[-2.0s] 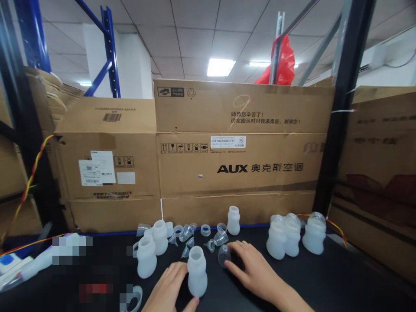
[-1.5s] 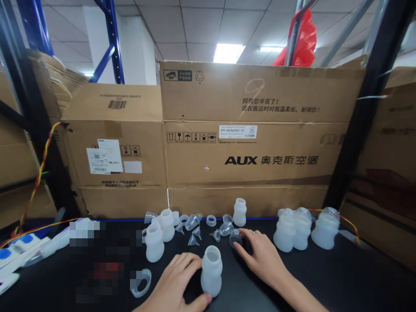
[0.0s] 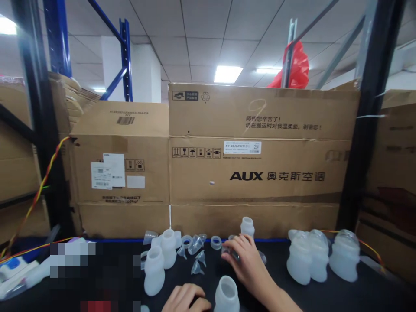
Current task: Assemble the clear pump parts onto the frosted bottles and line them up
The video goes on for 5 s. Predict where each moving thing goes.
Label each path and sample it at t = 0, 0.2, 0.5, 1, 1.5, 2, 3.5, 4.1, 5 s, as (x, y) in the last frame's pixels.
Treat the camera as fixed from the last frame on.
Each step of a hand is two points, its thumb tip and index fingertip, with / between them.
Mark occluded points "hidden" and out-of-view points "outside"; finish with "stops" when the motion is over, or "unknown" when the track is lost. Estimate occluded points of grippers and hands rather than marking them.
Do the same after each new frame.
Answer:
clear screw collar: (216, 243) (216, 247) (219, 252) (249, 250) outside outside outside outside (199, 301)
clear silicone nipple: hidden hidden hidden hidden outside outside outside outside (196, 297)
right hand: (226, 253)/(223, 251) (216, 245)/(215, 246) (219, 252)/(215, 253) (247, 249)/(246, 253) outside outside outside outside (234, 291)/(234, 263)

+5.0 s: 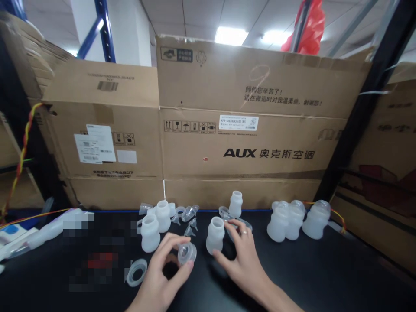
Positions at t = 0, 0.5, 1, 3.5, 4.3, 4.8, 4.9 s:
frosted bottle: (215, 236) (209, 261) (209, 276) (183, 262) (185, 265) (185, 267) (186, 269)
clear screw collar: (187, 254) (186, 257) (187, 266) (196, 255) (198, 259) (199, 262) (200, 264)
clear silicone nipple: (185, 251) (176, 257) (178, 260) (205, 250) (207, 254) (207, 258) (208, 259)
clear dome cap: (229, 240) (229, 240) (229, 240) (230, 242) (204, 252) (208, 254) (209, 258)
left hand: (191, 257)/(192, 244) (187, 262)/(185, 247) (194, 258)/(192, 271) (193, 268)/(193, 249) (197, 273)/(197, 253) (196, 277)/(198, 255) (196, 278)/(199, 256)
right hand: (218, 247)/(221, 226) (219, 268)/(209, 247) (219, 279)/(205, 267) (227, 244)/(219, 232) (211, 277)/(204, 238) (215, 278)/(210, 238) (210, 281)/(208, 242)

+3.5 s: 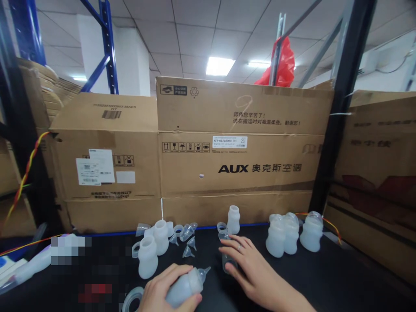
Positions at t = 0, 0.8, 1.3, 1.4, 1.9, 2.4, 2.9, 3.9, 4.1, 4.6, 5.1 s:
frosted bottle: (183, 289) (185, 292) (185, 295) (186, 296) (185, 294) (188, 310) (216, 296) (259, 240) stops
clear screw collar: (196, 279) (198, 284) (199, 287) (200, 290) (198, 287) (202, 304) (225, 267) hidden hidden hidden hidden
clear silicone nipple: (205, 273) (207, 278) (208, 282) (208, 284) (208, 283) (212, 300) hidden hidden hidden hidden hidden
clear dome cap: (229, 263) (204, 275) (208, 277) (209, 281) (217, 280) (214, 301) (229, 256) (263, 224) stops
clear screw collar: (222, 227) (222, 227) (222, 227) (222, 227) (222, 227) (222, 227) (222, 227) (222, 227) (222, 227) (222, 228) (211, 253)
clear silicone nipple: (188, 252) (188, 252) (188, 252) (188, 252) (188, 252) (188, 252) (188, 252) (188, 252) (188, 252) (191, 255) (190, 275)
left hand: (193, 295)/(193, 272) (198, 300)/(197, 277) (197, 305)/(198, 280) (197, 307)/(199, 281) (196, 302)/(198, 278) outside/(205, 292) outside/(211, 276) (194, 294)/(194, 262) (194, 291)/(192, 262) (190, 288)/(193, 262) (188, 278)/(189, 269)
right hand: (227, 265)/(218, 252) (213, 304)/(204, 260) (217, 304)/(209, 260) (211, 308)/(208, 264) (225, 292)/(214, 272) outside/(203, 295) (223, 252)/(225, 254) (262, 221)/(263, 217) (260, 225)/(258, 220) (216, 242)/(217, 239) (213, 263)/(207, 263)

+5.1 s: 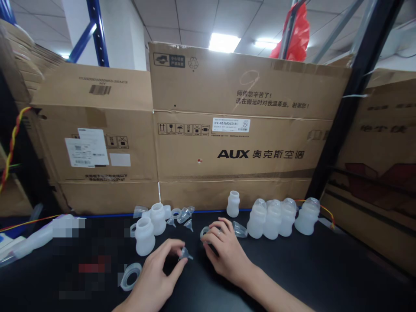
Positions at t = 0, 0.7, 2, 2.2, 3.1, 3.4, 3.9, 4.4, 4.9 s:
frosted bottle: (233, 204) (233, 204) (233, 204) (233, 204) (233, 204) (233, 204) (231, 205) (231, 205) (217, 221)
clear screw collar: (206, 234) (199, 254) (196, 259) (197, 259) (191, 273) (193, 260) (195, 265) (189, 260) (185, 263)
clear silicone nipple: (185, 254) (183, 251) (194, 260) (196, 260) (194, 261) (193, 262) (199, 273) (196, 260) (191, 269)
left hand: (183, 256)/(184, 248) (183, 257)/(187, 248) (180, 277)/(197, 261) (177, 284)/(200, 259) (175, 296)/(201, 274) (185, 289)/(201, 268) (190, 276)/(194, 278) (181, 250)/(186, 235) (183, 281)/(183, 271)
right hand: (208, 243)/(202, 243) (202, 269)/(197, 233) (199, 273)/(195, 239) (199, 273)/(198, 239) (196, 279)/(184, 255) (196, 271)/(190, 240) (225, 217)/(226, 205) (227, 213)/(226, 208) (219, 241)/(210, 240)

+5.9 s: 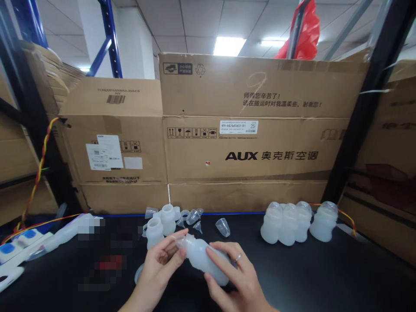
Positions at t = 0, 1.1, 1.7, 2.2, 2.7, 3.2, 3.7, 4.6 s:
frosted bottle: (208, 262) (214, 294) (177, 272) (189, 277) (192, 280) (203, 277) (250, 224) (254, 221)
clear dome cap: (220, 255) (220, 255) (224, 238) (221, 244) (209, 274) (218, 255) (252, 211) (256, 206)
clear screw collar: (188, 245) (190, 269) (186, 254) (197, 271) (200, 277) (212, 261) hidden hidden
clear silicone nipple: (180, 243) (183, 262) (192, 245) (207, 267) (210, 273) hidden hidden hidden
left hand: (189, 247)/(191, 233) (187, 279)/(198, 253) (197, 260)/(193, 247) (201, 282)/(202, 259) (208, 302)/(197, 271) (213, 310)/(205, 251) (197, 284)/(206, 263) (192, 263)/(196, 261)
right hand: (216, 274)/(207, 251) (209, 266)/(205, 305) (242, 258)/(217, 248) (218, 256)/(216, 224) (196, 300)/(204, 268) (206, 259)/(214, 257) (249, 213)/(255, 207) (203, 248)/(197, 238)

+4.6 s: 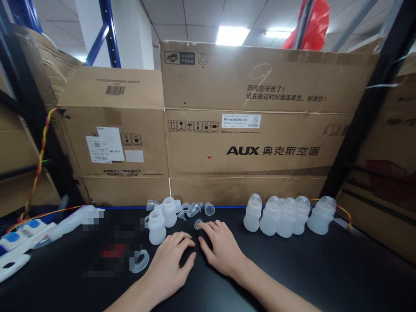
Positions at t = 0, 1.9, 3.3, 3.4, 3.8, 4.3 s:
clear screw collar: (186, 208) (195, 242) (200, 264) (198, 267) (202, 262) (197, 256)
clear silicone nipple: (198, 224) hidden hidden hidden hidden (189, 261)
right hand: (203, 239)/(197, 229) (186, 262)/(194, 258) (197, 302)/(182, 275) (196, 299)/(181, 281) (193, 283)/(186, 274) (198, 263)/(193, 260)

